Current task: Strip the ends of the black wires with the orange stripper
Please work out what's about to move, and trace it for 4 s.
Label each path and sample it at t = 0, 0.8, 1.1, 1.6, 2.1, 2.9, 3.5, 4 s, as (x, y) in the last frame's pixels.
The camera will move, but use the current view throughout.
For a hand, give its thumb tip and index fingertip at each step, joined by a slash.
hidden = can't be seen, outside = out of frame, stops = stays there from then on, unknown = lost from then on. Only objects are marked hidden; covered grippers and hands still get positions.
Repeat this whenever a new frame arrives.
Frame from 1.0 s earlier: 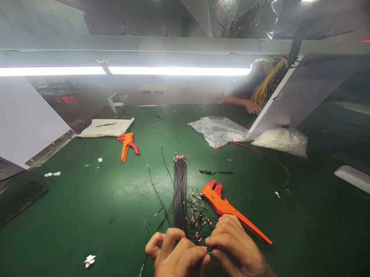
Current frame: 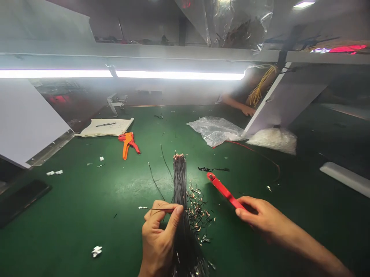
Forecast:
large orange wire stripper: (232, 200) (219, 212) (218, 233) (212, 236) (214, 237) (217, 235) (222, 243) (222, 247)
black wire with metal terminal: (160, 209) hidden hidden hidden hidden hidden (155, 220) (157, 220)
left hand: (180, 208)/(180, 212) (184, 229)/(189, 229) (189, 231)/(191, 235) (195, 238)/(198, 245) (198, 244)/(200, 250) (193, 241)/(195, 246) (173, 216)/(177, 218) (177, 216)/(180, 228)
right hand: (237, 210)/(237, 217) (243, 264)/(206, 225) outside/(207, 255) outside (234, 275)/(214, 275) (230, 273)/(223, 275) outside/(201, 262) (208, 244)/(193, 236)

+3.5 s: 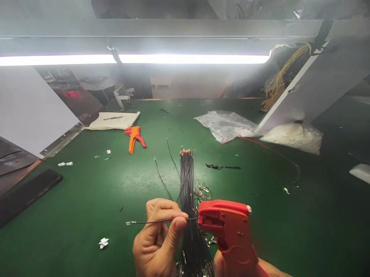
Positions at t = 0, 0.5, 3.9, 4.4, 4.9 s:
black wire with metal terminal: (162, 221) (164, 220) (174, 210) (174, 211) (169, 209)
left hand: (182, 218)/(186, 220) (186, 218)/(189, 230) (190, 208)/(190, 228) (191, 212)/(191, 233) (182, 207)/(186, 225)
right hand: outside/(211, 266) (219, 249)/(202, 238) unknown

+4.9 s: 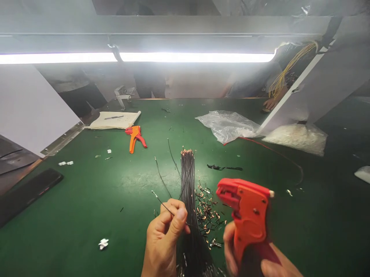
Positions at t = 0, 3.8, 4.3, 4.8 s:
left hand: (183, 209)/(187, 228) (210, 231)/(210, 221) unknown

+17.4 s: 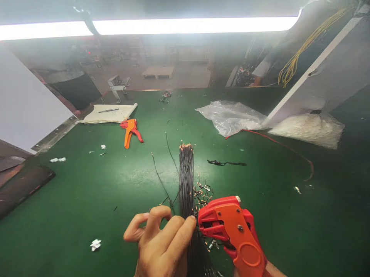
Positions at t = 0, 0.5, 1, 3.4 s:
large orange wire stripper: hidden hidden (246, 267) (252, 255)
left hand: (176, 222)/(190, 222) (175, 221)/(190, 228) (180, 222)/(190, 236) (179, 212)/(192, 221)

